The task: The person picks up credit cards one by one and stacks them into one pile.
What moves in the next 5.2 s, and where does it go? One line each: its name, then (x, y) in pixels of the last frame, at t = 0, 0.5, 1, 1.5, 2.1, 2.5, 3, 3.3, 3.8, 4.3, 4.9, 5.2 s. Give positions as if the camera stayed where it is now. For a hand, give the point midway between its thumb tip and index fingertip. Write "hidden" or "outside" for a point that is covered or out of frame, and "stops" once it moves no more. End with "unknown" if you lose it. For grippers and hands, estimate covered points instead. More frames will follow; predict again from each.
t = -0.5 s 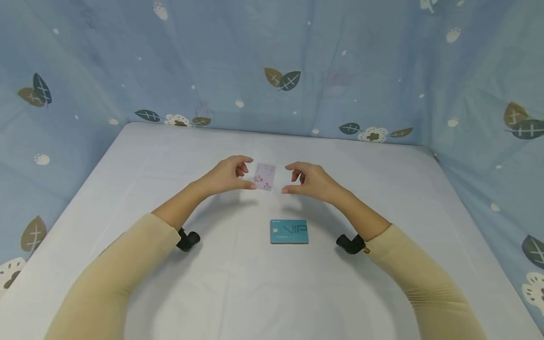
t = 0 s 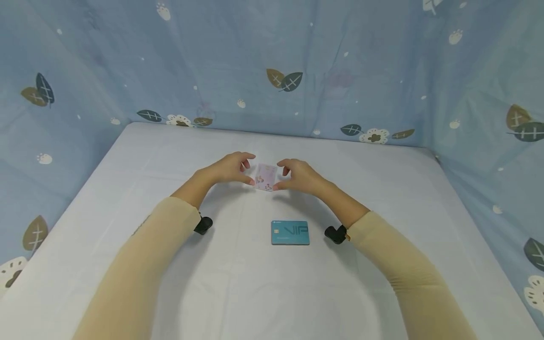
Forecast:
pink patterned credit card: (266, 178) (266, 177) (266, 175) (267, 173) (266, 171) (265, 173) (263, 170) (263, 169) (267, 171) (272, 174) (277, 186) (279, 196)
left hand: (252, 170) (254, 173) (259, 174) (259, 174) (259, 167) (257, 170) (254, 167) (252, 167) (255, 171) (258, 176) (262, 189) (264, 200)
right hand: (273, 177) (272, 180) (270, 177) (271, 181) (271, 181) (270, 180) (269, 176) (270, 173) (275, 175) (281, 178) (287, 190) (291, 199)

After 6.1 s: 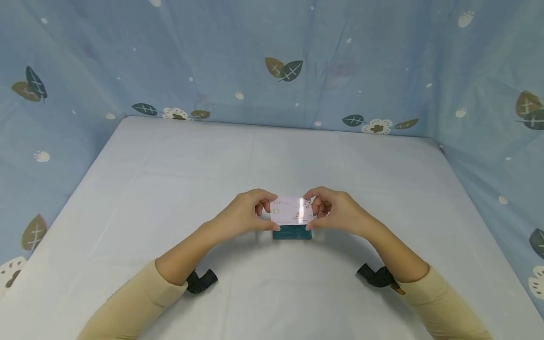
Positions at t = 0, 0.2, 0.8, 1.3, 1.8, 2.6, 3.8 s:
pink patterned credit card: (292, 211) (294, 212) (293, 215) (292, 220) (292, 224) stops
left hand: (276, 216) (278, 217) (278, 220) (278, 225) (278, 228) stops
right hand: (304, 214) (307, 215) (306, 219) (304, 223) (303, 227) stops

